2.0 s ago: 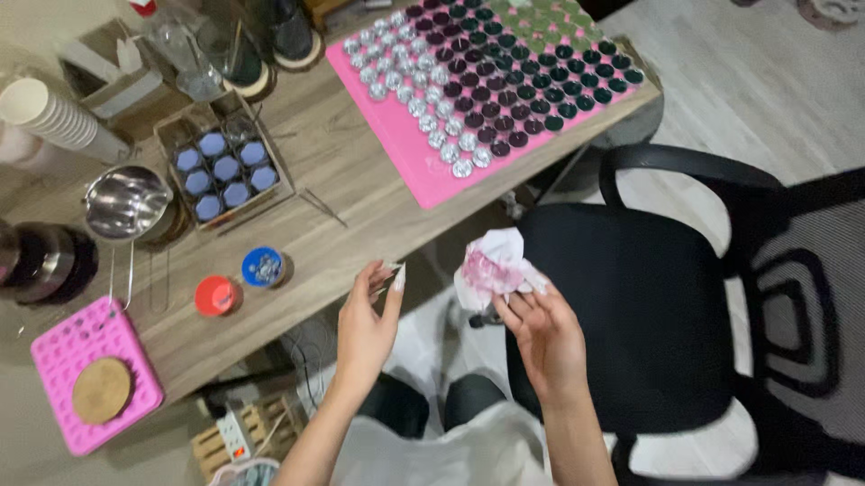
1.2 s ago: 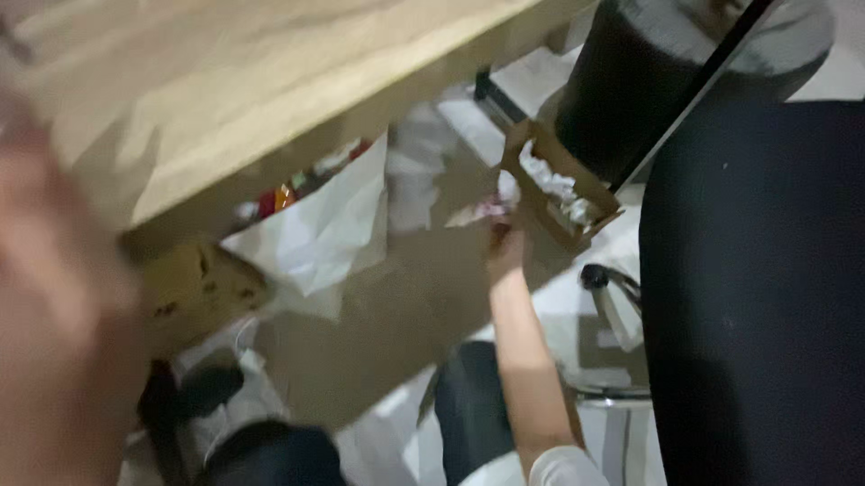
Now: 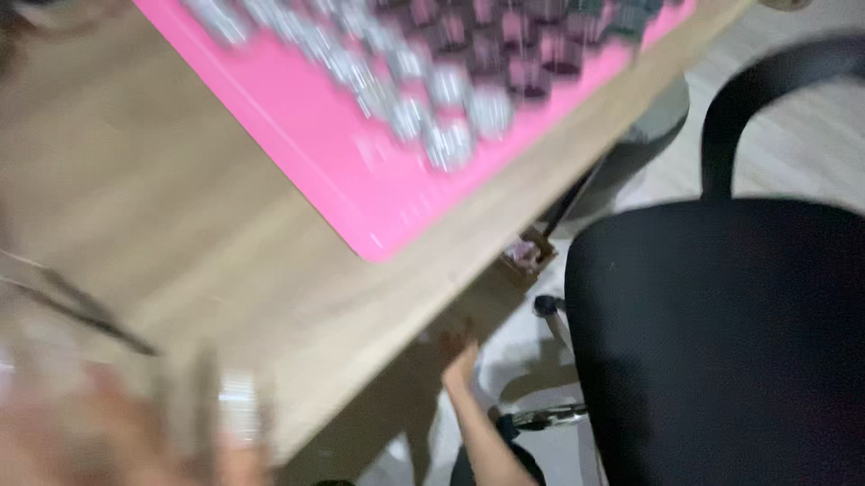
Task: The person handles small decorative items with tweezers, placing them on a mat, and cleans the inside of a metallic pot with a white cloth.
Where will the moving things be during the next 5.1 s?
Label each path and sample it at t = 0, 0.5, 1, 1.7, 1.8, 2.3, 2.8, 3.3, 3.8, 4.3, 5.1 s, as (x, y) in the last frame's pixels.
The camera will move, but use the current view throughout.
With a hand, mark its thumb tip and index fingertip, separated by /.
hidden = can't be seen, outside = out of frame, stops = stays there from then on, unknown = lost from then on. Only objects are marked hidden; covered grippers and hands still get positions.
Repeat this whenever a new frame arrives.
left hand: (348, 430)/(302, 399) (356, 462)/(289, 428) (289, 385)/(191, 329) (251, 298)/(117, 243) (253, 300)/(117, 248) (223, 278)/(75, 230) (106, 203)/(202, 165) outside outside unknown
right hand: (500, 402)/(515, 393) (538, 434)/(567, 416) (551, 230)/(589, 202) outside outside outside (242, 161)/(162, 105) outside unknown

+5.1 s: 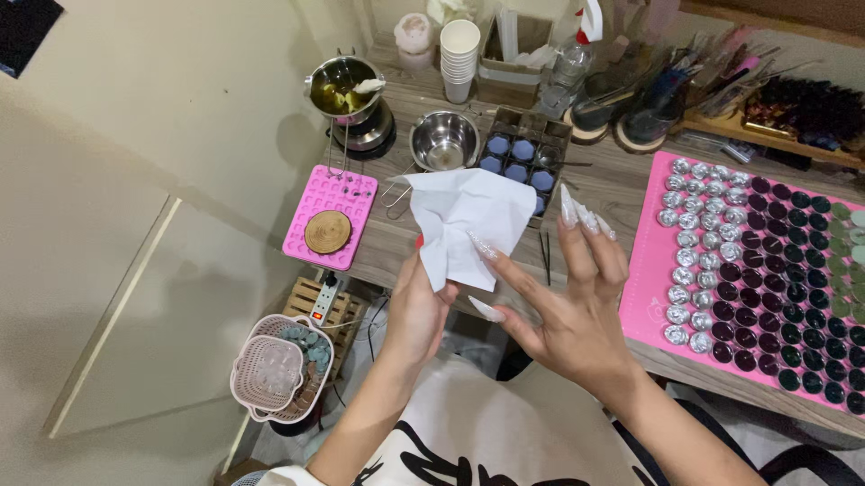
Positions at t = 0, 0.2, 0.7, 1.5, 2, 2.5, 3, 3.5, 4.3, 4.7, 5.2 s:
clean white tissue: (466, 223) (500, 236) (523, 230) (462, 226) (482, 224) (606, 291) (576, 313) (587, 310) (607, 353) (591, 338) (539, 321)
blue silicone cup of metal wick tabs: (477, 258) (477, 258) (477, 258) (477, 258) (477, 258) (477, 258) (482, 250) (548, 200) (542, 227) (532, 222) (479, 226)
left hand: (431, 244)/(460, 234) (480, 260)/(492, 245) (513, 234)/(520, 225) (438, 221)/(456, 239) (474, 237)/(459, 209) (474, 283)/(469, 229) (493, 264)/(479, 232) (554, 236)/(529, 152) (541, 271)/(513, 189) (530, 268)/(492, 174) (487, 251)/(457, 169)
right hand: (491, 310)/(491, 261) (502, 312)/(508, 271) (530, 277)/(524, 252) (500, 285)/(496, 244) (523, 239)/(512, 224) (628, 273)/(629, 276) (578, 294)/(586, 271) (583, 219)/(537, 218) (570, 237)/(523, 250) (563, 234)/(532, 243) (529, 230)/(497, 237)

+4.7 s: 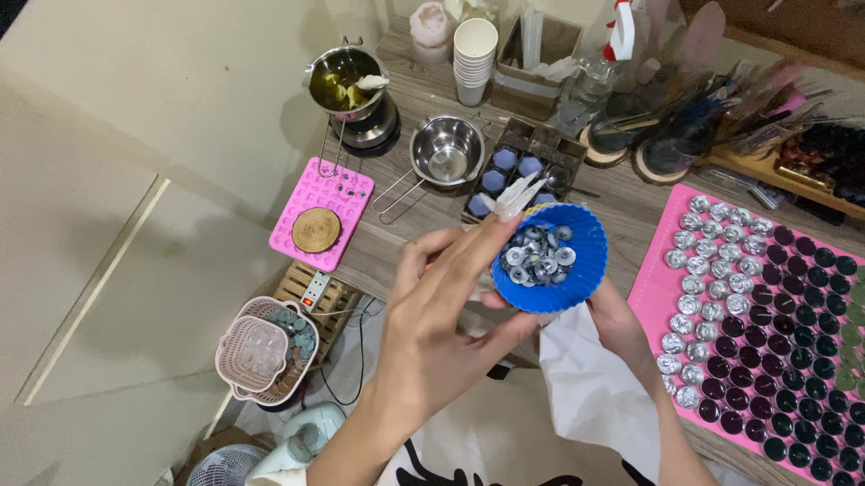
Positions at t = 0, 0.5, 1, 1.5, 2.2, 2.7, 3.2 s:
clean white tissue: (595, 385) (541, 350) (532, 262) (546, 274) (540, 273) (553, 289) (555, 271)
blue silicone cup of metal wick tabs: (547, 258) (488, 246) (489, 98) (511, 93) (486, 108) hidden hidden
left hand: (539, 317)/(509, 218) (494, 282)/(472, 193) (501, 124)/(484, 80) (506, 105)/(502, 83) (513, 96)/(508, 95) (504, 104)/(503, 106) (504, 96)/(503, 92)
right hand: (579, 268)/(543, 273) (542, 252)/(506, 254) (562, 186)/(518, 191) (587, 221)/(555, 221) (582, 224)/(555, 228) (597, 241)/(569, 244) (597, 231)/(570, 230)

